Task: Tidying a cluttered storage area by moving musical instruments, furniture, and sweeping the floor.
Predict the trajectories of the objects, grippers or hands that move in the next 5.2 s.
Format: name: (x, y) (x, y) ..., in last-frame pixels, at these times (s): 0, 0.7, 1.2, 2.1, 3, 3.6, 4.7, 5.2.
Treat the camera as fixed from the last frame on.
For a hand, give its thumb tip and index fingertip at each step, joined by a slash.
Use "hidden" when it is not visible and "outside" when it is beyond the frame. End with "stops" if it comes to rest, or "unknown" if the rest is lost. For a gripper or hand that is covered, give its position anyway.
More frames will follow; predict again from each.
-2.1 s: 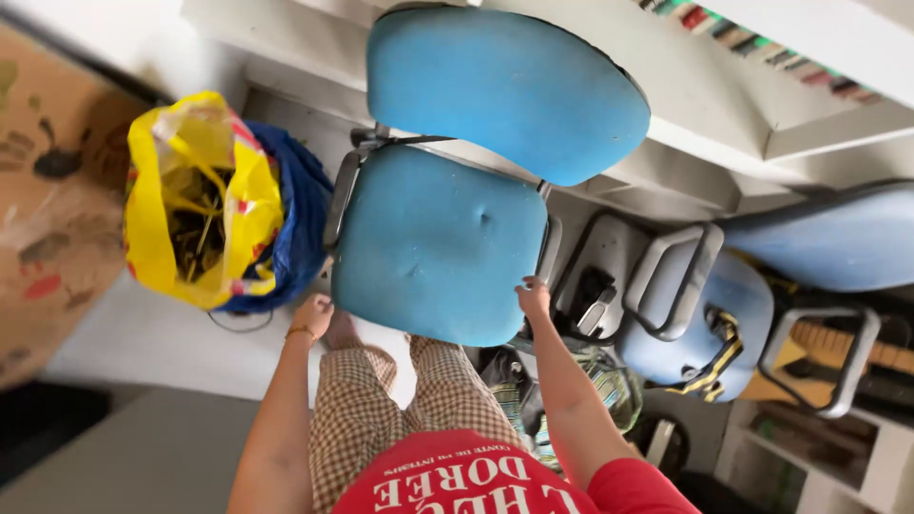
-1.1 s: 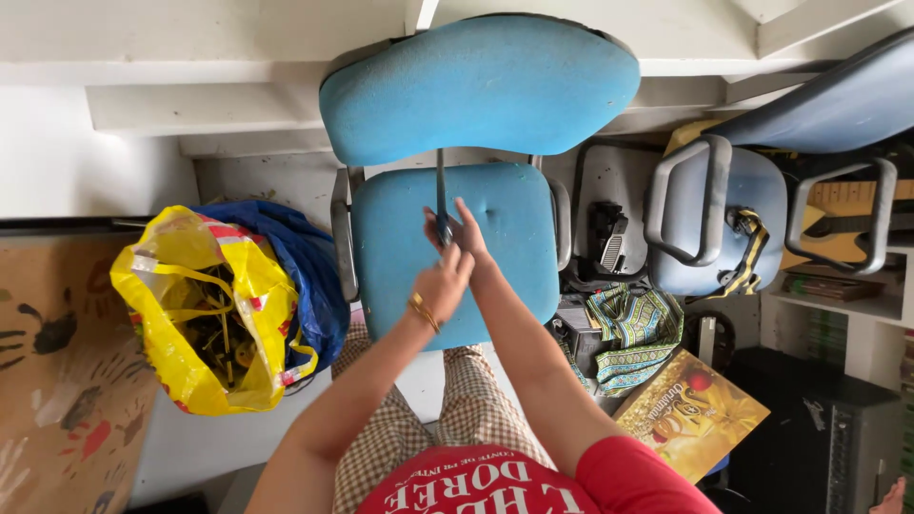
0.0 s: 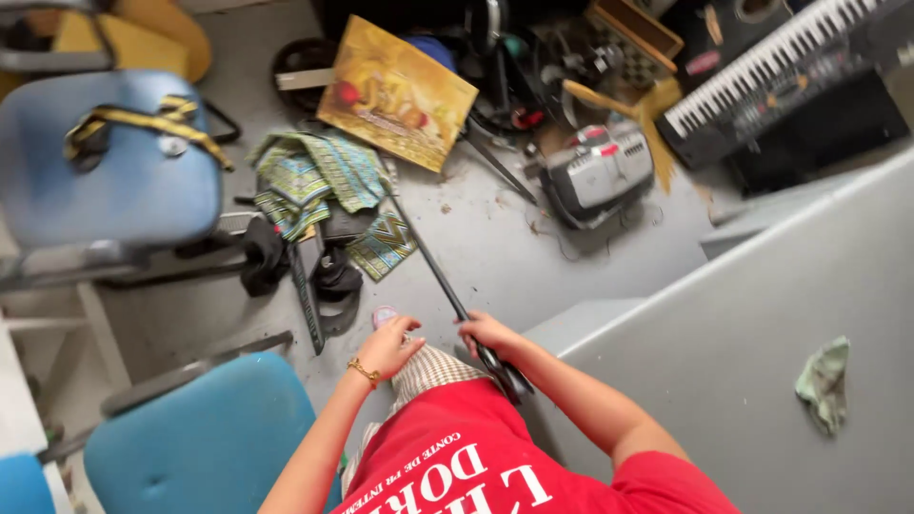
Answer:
turquoise padded chair: (193, 443) (193, 443) (193, 443) (193, 443) (213, 429) (204, 379) (169, 354) (169, 354)
black microphone boom rod: (446, 286) (436, 248) (410, 63) (400, 80) stops
left hand: (423, 341)/(416, 326) (429, 301)/(423, 286) (323, 269)/(310, 259) outside outside (233, 468)/(232, 481) outside outside
right hand: (460, 333)/(453, 325) (426, 263)/(426, 267) (343, 148)/(363, 135) (317, 404)/(314, 393) (196, 336)/(192, 306) (328, 367)/(323, 362) (324, 511)/(315, 507) (284, 495)/(277, 493)

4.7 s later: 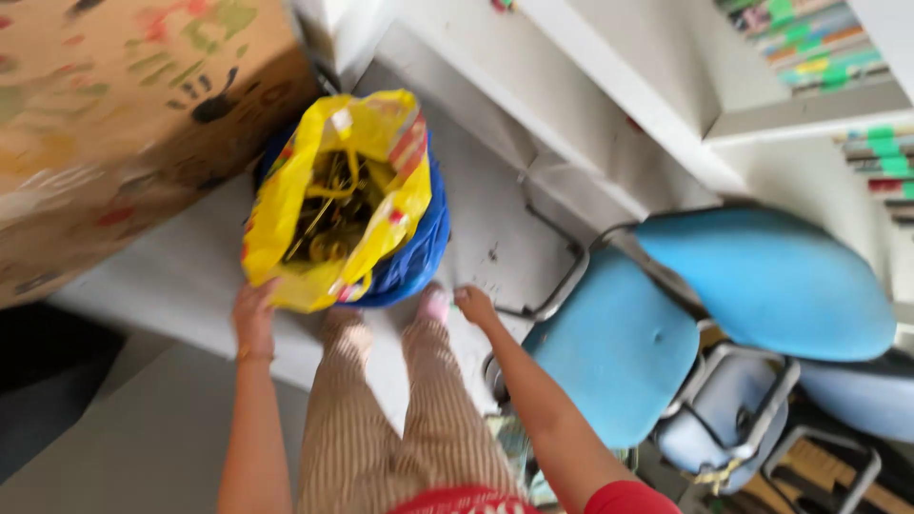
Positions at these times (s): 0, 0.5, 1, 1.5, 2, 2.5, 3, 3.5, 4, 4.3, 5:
yellow Christmas bag: (336, 200) (356, 179) (342, 196) (344, 264) (350, 264) (367, 276) (401, 276) (404, 322) (407, 372) (429, 415) (453, 512)
cardboard box lined with blue plastic bag: (414, 243) (433, 213) (427, 214) (353, 179) (391, 334) (390, 330) (388, 301) (388, 314) (407, 374) (433, 430) (400, 351)
left hand: (275, 298)/(275, 282) (355, 241)/(328, 208) (358, 244)/(348, 223) (314, 271)/(322, 250) (331, 290)/(318, 274) (439, 333)/(425, 320) (410, 299)/(400, 302) (428, 321)/(431, 323) (443, 370)/(438, 365) (448, 419)/(446, 418) (461, 492)/(456, 479)
right hand: (454, 297)/(458, 288) (455, 225)/(459, 218) (450, 232)/(452, 228) (433, 281)/(429, 277) (439, 290)/(434, 282) (431, 307)/(423, 295) (433, 306)/(425, 301) (440, 323)/(432, 313) (457, 375)/(450, 367) (455, 433)/(454, 429) (510, 460)/(511, 448)

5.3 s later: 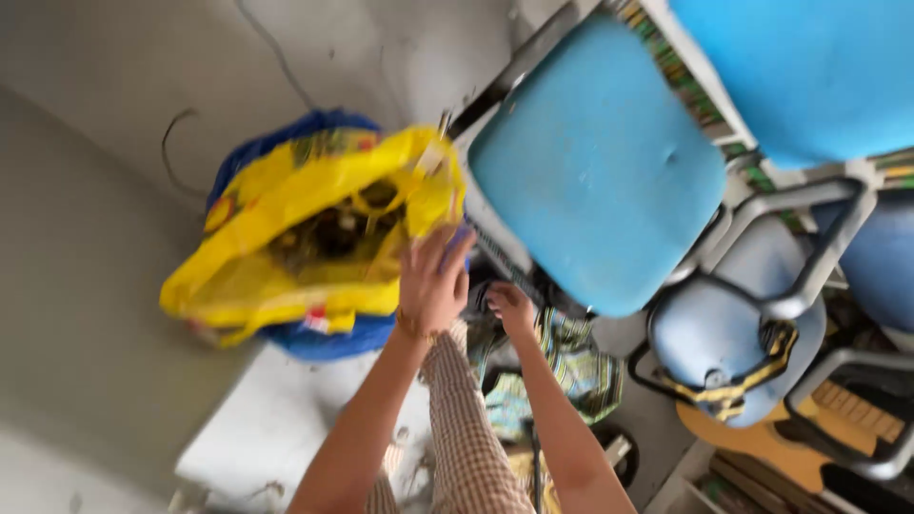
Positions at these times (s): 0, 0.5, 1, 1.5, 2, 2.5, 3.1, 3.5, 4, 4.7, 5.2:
yellow Christmas bag: (321, 236) (303, 228) (303, 232) (264, 209) stops
blue cable: (278, 57) (278, 57) (278, 57) (265, 53) (286, 88) (262, 78) stops
left hand: (459, 266)/(468, 230) (393, 234)/(376, 206) (390, 254)/(368, 228) (254, 150)/(260, 144) (313, 140)/(322, 144) (328, 143)/(282, 117) (323, 86)/(306, 62) (456, 43)/(439, 24) outside outside outside
right hand: (497, 289)/(493, 281) (421, 117)/(425, 86) (315, 102)/(345, 80) (305, 120)/(317, 142) (335, 176)/(336, 181) (427, 177)/(418, 169) (586, 101)/(562, 91) outside outside outside outside

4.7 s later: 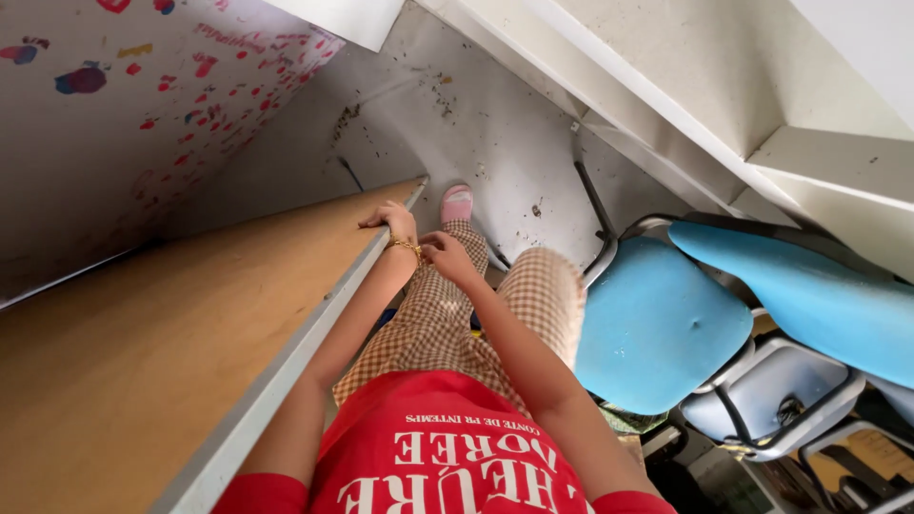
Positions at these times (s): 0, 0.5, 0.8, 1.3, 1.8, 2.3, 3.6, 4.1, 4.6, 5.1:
wooden board with painted handprints: (171, 357) (138, 246) (105, 181) (333, 204) stops
blue cable: (351, 174) (351, 174) (351, 174) (351, 174) (351, 174) (351, 174) (385, 186) (377, 150) (411, 230) (416, 341)
left hand: (387, 222)/(376, 209) (348, 183)/(340, 175) (257, 83)/(253, 81) (329, 108)/(327, 101) (239, 166)/(254, 147) (215, 283)/(227, 235) (497, 183)/(502, 185) (495, 186)/(497, 191) (442, 379)/(426, 355) (455, 452)/(456, 448)
right hand: (424, 245)/(421, 239) (382, 181)/(368, 207) (355, 94)/(344, 103) (425, 72)/(414, 79) (252, 191)/(243, 173) (244, 211)/(228, 187) (394, 214)/(383, 215) (437, 223)/(427, 212) (432, 438)/(408, 430) (390, 470)/(381, 463)

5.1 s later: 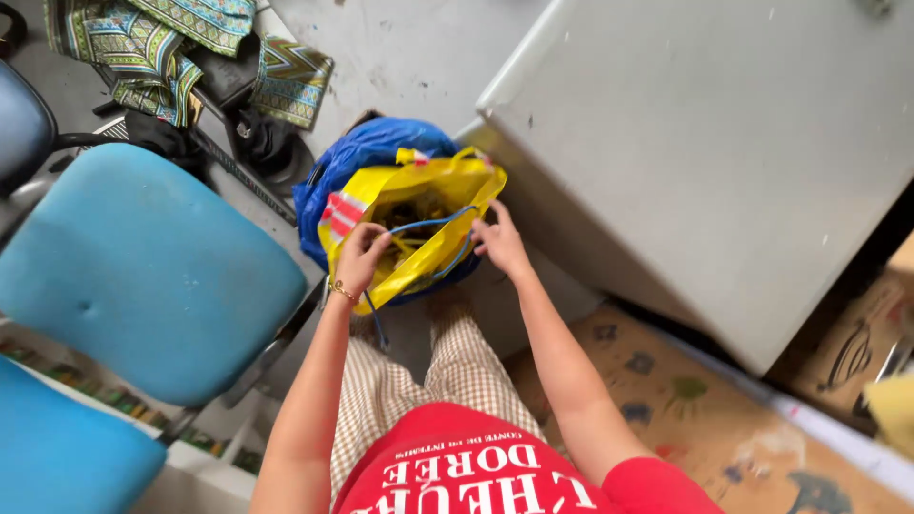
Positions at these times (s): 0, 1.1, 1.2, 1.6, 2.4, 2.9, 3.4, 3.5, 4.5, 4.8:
cardboard box lined with blue plastic bag: (364, 160) (364, 160) (364, 160) (364, 160) (364, 160) (364, 160) (364, 160) (364, 160) (348, 156) (320, 169)
blue cable: (428, 223) (408, 188) (414, 208) (443, 230) (328, 115) (450, 215) hidden hidden hidden hidden
left hand: (394, 242)/(392, 239) (336, 225)/(331, 222) (332, 247)/(329, 242) (344, 243)/(337, 234) (258, 125)/(270, 134) (348, 249)/(344, 238) (376, 303)/(376, 298) (369, 281)/(368, 276) (369, 264)/(367, 258) (368, 308)/(364, 300)
right hand: (479, 225)/(491, 206) (462, 240)/(459, 239) (462, 263)/(460, 259) (443, 288)/(431, 290) (451, 255)/(445, 257) (450, 265)/(445, 266) (449, 252)/(444, 254) (442, 233)/(438, 236) (459, 212)/(456, 220) (471, 247)/(470, 256)

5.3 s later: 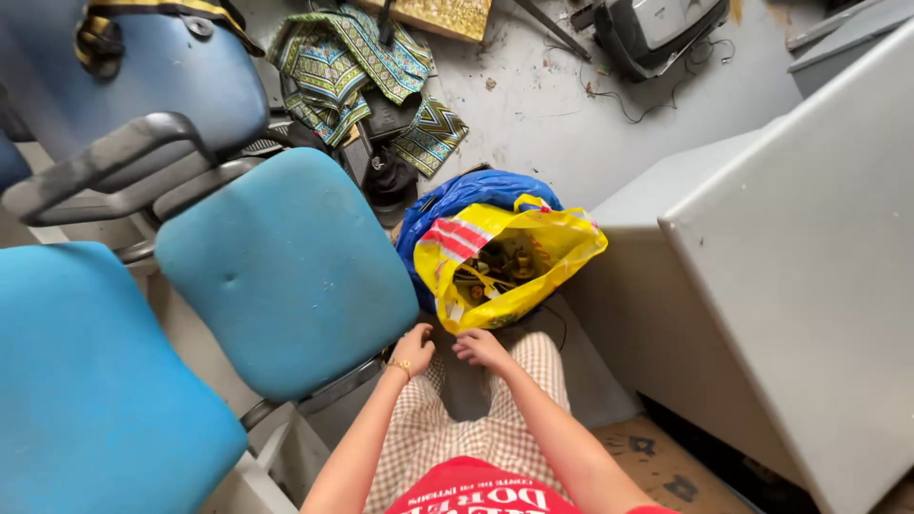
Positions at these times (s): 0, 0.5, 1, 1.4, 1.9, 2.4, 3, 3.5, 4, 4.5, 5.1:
yellow Christmas bag: (500, 261) (500, 261) (500, 261) (500, 261) (500, 261) (500, 261) (500, 261) (500, 261) (500, 261) (543, 272) (462, 232)
cardboard box lined with blue plastic bag: (471, 197) (471, 197) (471, 197) (471, 197) (471, 197) (471, 197) (471, 197) (471, 197) (478, 187) (481, 244) (461, 179)
left hand: (429, 342)/(427, 327) (403, 317)/(398, 303) (378, 271)/(376, 260) (421, 172)/(415, 163) outside outside/(626, 6) (650, 39)/(642, 52) (486, 149)/(479, 165) (456, 185)/(456, 191) (480, 175)/(477, 174) (480, 96)/(477, 102)
right hand: (461, 339)/(455, 336) (451, 243)/(443, 230) (419, 271)/(419, 260) (444, 175)/(434, 163) outside outside (550, 42)/(543, 55) (471, 131)/(465, 150) (468, 179)/(461, 192) (478, 165)/(477, 162) (476, 85)/(475, 90)

